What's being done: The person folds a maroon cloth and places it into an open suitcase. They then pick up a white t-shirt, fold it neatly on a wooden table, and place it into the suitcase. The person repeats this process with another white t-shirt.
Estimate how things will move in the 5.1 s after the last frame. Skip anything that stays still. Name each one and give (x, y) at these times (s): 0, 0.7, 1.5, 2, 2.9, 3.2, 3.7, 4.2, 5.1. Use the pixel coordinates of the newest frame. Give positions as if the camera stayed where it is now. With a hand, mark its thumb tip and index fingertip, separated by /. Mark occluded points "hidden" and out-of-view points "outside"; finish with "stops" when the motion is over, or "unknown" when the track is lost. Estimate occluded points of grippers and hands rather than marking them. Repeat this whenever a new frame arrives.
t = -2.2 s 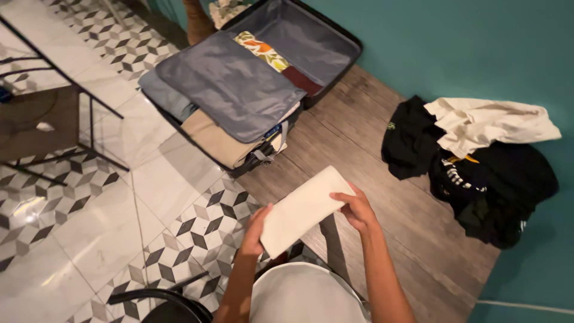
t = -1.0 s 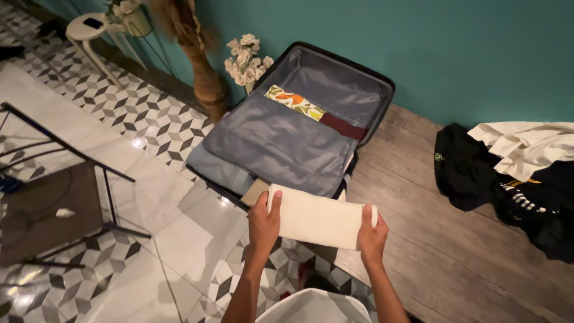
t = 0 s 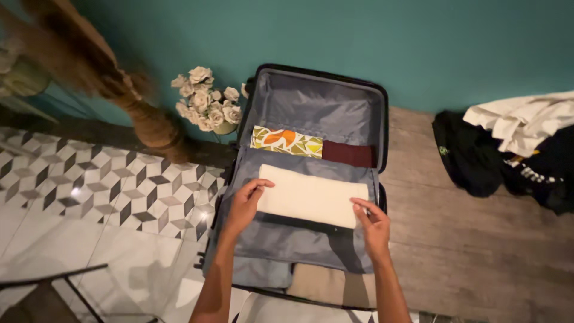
folded white t-shirt: (311, 196) (312, 142) (297, 139) (293, 137) (293, 134) (286, 134) stops
left hand: (263, 190)/(271, 187) (269, 132)/(273, 131) (276, 143)/(266, 125) (287, 126)/(286, 113) (293, 133)/(295, 118) (294, 131)/(291, 117) (244, 200)/(255, 204) (283, 254)/(293, 262) outside
right hand: (354, 209)/(353, 200) (344, 144)/(343, 140) (325, 138)/(324, 132) (298, 129)/(305, 114) (297, 131)/(302, 114) (300, 130)/(304, 117) (367, 230)/(360, 227) (380, 318)/(377, 310) outside

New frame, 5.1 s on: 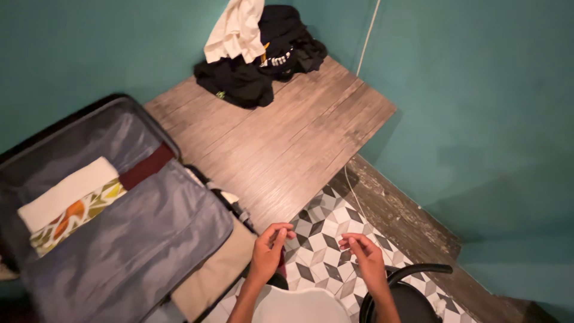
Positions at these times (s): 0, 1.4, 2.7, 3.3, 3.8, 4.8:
loose white t-shirt: (236, 32) (236, 32) outside (266, 23) (295, 30) (294, 44)
left hand: (284, 232)/(291, 229) (280, 61)/(282, 61) (276, 81)/(265, 80) (287, 58)/(270, 48) (278, 15)/(277, 4) (284, 18)/(279, 12)
right hand: (351, 240)/(343, 238) (293, 51)/(291, 57) outside (313, 39)/(310, 44) (378, 16)/(372, 23) (328, 60)/(318, 63)

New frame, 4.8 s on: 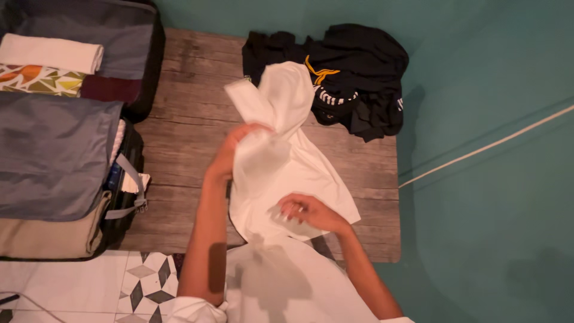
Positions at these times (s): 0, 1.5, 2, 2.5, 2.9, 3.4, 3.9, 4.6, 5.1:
loose white t-shirt: (281, 161) (251, 186) (263, 193) stops
black jersey with yellow stripes and white lettering: (334, 88) (334, 88) (334, 88) (334, 88) (316, 68) (314, 25) (279, 42) (234, 65) (234, 65)
black garment with small white logo: (380, 88) (380, 88) (380, 88) (380, 88) (380, 88) (380, 88) (380, 88) (370, 78) (378, 68)
left hand: (262, 143)/(268, 130) (170, 158)/(163, 133) (234, 141)/(234, 116) (254, 166)/(260, 158) (276, 175)/(260, 147) (275, 170)/(261, 147) stops
right hand: (295, 211)/(282, 204) (314, 162)/(316, 160) (293, 207)/(298, 204) (322, 132)/(333, 116) (323, 112)/(332, 84) (338, 29)/(353, 14) (259, 82)/(262, 53) (352, 98)/(385, 86) (375, 87)/(398, 79)

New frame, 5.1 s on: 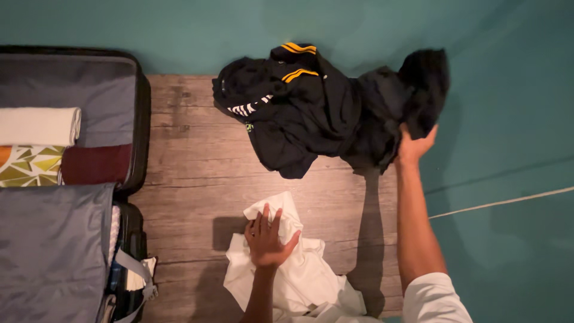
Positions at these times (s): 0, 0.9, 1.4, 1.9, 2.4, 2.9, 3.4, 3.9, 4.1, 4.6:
loose white t-shirt: (287, 265) (287, 265) (277, 259) (279, 266) (302, 267) (336, 275) (372, 256) (369, 306) outside (315, 246)
black garment with small white logo: (405, 103) (298, 80) (291, 80) stops
left hand: (297, 232)/(279, 209) (295, 236)/(278, 212) (295, 233)/(269, 224) (286, 241)/(285, 224) (341, 272)/(358, 258) (315, 268)/(326, 256) (205, 241)/(211, 226) (153, 306)/(147, 300) outside (198, 196)/(194, 192)
right hand: (402, 124)/(428, 114) (301, 113)/(288, 73) (301, 228)/(297, 213) (313, 227)/(309, 213) (354, 227)/(331, 212) (400, 246)/(397, 231) (560, 227)/(567, 220) outside outside (462, 144)/(474, 142)

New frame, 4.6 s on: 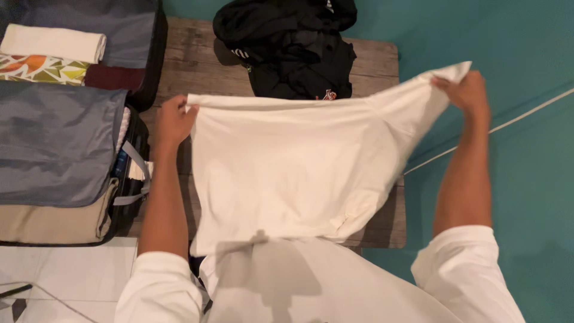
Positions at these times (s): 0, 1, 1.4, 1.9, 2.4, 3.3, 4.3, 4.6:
loose white t-shirt: (296, 166) (285, 142) (283, 144) (287, 152) (290, 153) stops
left hand: (195, 104)/(192, 102) (201, 175)/(191, 178) (186, 181)/(178, 181) (191, 196)/(190, 189) (178, 200)/(180, 193) (239, 171)/(222, 146) (241, 172)/(227, 155) (238, 165)/(229, 154)
right hand: (432, 81)/(443, 81) (347, 177)/(347, 173) (391, 179)/(393, 179) (379, 199)/(382, 181) (403, 207)/(396, 194) (324, 183)/(337, 165) (331, 184)/(338, 166) (329, 185)/(337, 167)

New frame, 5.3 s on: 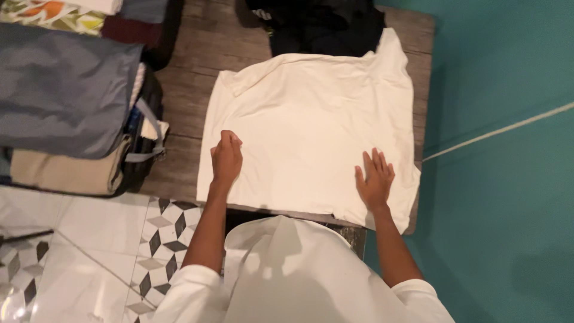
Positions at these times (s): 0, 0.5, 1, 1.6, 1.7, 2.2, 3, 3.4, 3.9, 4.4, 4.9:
loose white t-shirt: (312, 136) (312, 136) (312, 136) (316, 134) (318, 136) (338, 124) (342, 116) (322, 124) (319, 132) (319, 126) (320, 132)
left hand: (236, 139)/(235, 140) (172, 189)/(167, 189) (266, 179)/(258, 182) (356, 201)/(359, 188) (362, 190)/(365, 180) (407, 152)/(425, 154) (420, 120)/(445, 105) (272, 143)/(267, 125) (250, 161)/(244, 139) (250, 158)/(244, 137) (253, 163)/(248, 146)
right hand: (357, 168)/(365, 153) (365, 165)/(372, 153) (388, 176)/(395, 168) (419, 174)/(422, 180) (425, 168)/(427, 174) (426, 161)/(428, 159) (434, 171)/(446, 172) (410, 172)/(418, 182) (393, 200)/(400, 204) (385, 215)/(387, 213) (385, 212)/(382, 204)

